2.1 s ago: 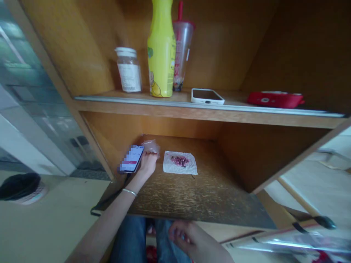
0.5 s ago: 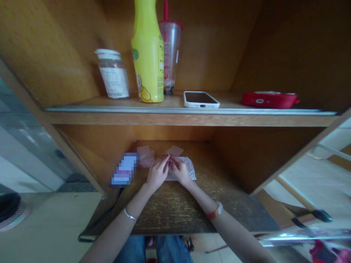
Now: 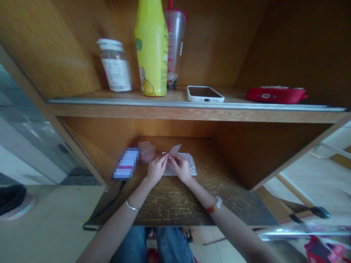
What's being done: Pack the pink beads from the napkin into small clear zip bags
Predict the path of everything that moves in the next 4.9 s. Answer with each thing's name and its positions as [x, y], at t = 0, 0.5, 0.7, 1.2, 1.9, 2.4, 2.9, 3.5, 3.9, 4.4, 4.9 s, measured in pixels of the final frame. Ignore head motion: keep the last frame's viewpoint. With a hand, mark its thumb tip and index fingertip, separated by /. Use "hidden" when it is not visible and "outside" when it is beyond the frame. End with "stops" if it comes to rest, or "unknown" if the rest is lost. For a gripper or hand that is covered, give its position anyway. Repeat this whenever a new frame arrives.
right hand: [170, 157]/[168, 156] [172, 159]/[169, 158] [172, 158]/[169, 157] [171, 159]/[168, 157] [171, 158]/[169, 156] [171, 159]/[170, 158] [172, 158]/[170, 158] [172, 159]/[170, 158] [173, 158]/[171, 158] [172, 159]/[171, 160] [175, 156]/[175, 158]

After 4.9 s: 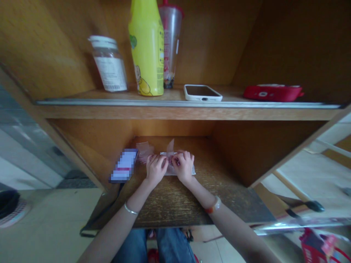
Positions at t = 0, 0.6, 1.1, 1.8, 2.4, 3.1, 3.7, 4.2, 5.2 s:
small clear zip bag: [170, 148] [167, 149] [164, 153] [159, 155] [162, 157] [159, 156] [163, 157] stops
left hand: [167, 159]/[167, 160] [166, 160]/[170, 154] [166, 161]/[170, 152] [165, 156]/[153, 147] [169, 159]/[162, 158] [165, 155]/[160, 150] [170, 160]/[164, 151] stops
right hand: [173, 156]/[173, 158] [171, 158]/[169, 152] [169, 159]/[168, 157] [169, 159]/[168, 157] [170, 148]/[169, 149] [169, 161]/[169, 161] [174, 152]/[172, 151] [173, 155]/[171, 154] [171, 156]/[170, 156]

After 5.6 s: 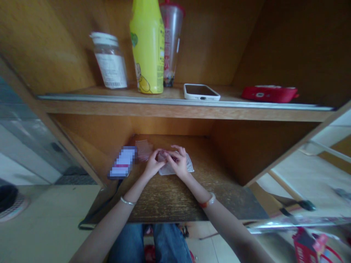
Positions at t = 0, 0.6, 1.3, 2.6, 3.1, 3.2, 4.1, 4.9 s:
left hand: [168, 159]/[165, 152] [168, 157]/[162, 149] [169, 159]/[165, 153] [168, 159]/[165, 153] [169, 160]/[165, 152] [169, 159]/[165, 151] [166, 157]/[165, 148] [159, 150]/[164, 145]

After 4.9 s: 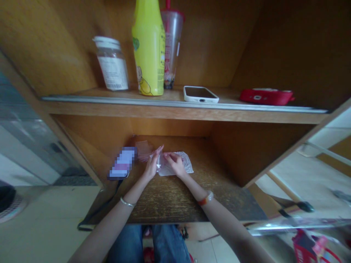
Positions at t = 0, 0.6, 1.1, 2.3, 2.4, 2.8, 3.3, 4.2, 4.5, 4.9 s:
left hand: [158, 151]/[163, 146] [159, 151]/[159, 153] [161, 152]/[161, 154] [158, 150]/[157, 152] [159, 151]/[158, 152] [162, 153]/[161, 154] stops
right hand: [165, 155]/[162, 154] [169, 154]/[167, 154] [173, 150]/[171, 152] [171, 152]/[169, 154] [170, 152]/[169, 154] stops

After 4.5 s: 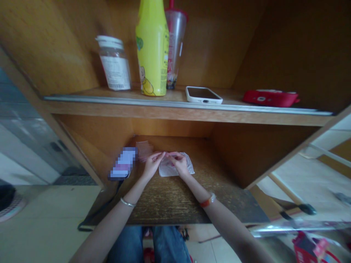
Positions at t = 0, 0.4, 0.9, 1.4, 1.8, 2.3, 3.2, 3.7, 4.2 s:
small clear zip bag: [167, 162] [167, 161] [167, 162] [167, 162] [167, 162] [167, 162] [167, 162] [178, 151] [200, 154]
small bunch of pink beads: hidden hidden hidden hidden hidden hidden hidden [178, 161] [201, 161]
left hand: [165, 154]/[166, 154] [164, 153]/[164, 154] [165, 155]/[166, 155] [165, 155]/[165, 155] [166, 156]/[167, 155] [166, 156]/[166, 156] [165, 154]/[165, 157] [173, 170]/[168, 153] [172, 170]/[171, 161]
right hand: [168, 155]/[167, 155] [169, 154]/[168, 154] [169, 154]/[167, 155] [170, 154]/[168, 154] [169, 154]/[166, 155] [169, 154]/[168, 155] [171, 153]/[169, 154] [185, 144]/[183, 145] [203, 146]/[202, 147]

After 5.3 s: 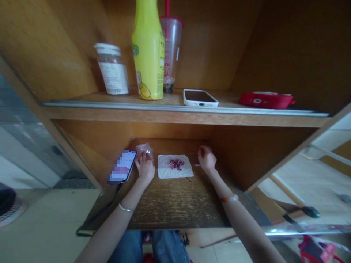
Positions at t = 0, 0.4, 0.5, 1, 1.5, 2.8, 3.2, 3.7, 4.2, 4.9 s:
small clear zip bag: [144, 150] [152, 141] [159, 143] [175, 150] [174, 152] [168, 155] [167, 158] [164, 157] [163, 160] [165, 161]
left hand: [150, 160]/[150, 154] [155, 157]/[154, 145] [160, 159]/[160, 147] [170, 165]/[174, 156] [171, 166]/[173, 164] [168, 163]/[168, 164] [172, 167]/[173, 167] [171, 168]/[174, 155] [169, 161]/[162, 150] [169, 163]/[166, 152]
right hand: [201, 150]/[200, 147] [188, 154]/[186, 153] [181, 159]/[179, 157] [175, 164]/[172, 161] [176, 165]/[174, 165] [174, 163]/[174, 164] [174, 164]/[171, 162] [172, 166]/[171, 160] [172, 169]/[170, 168] [171, 170]/[170, 168]

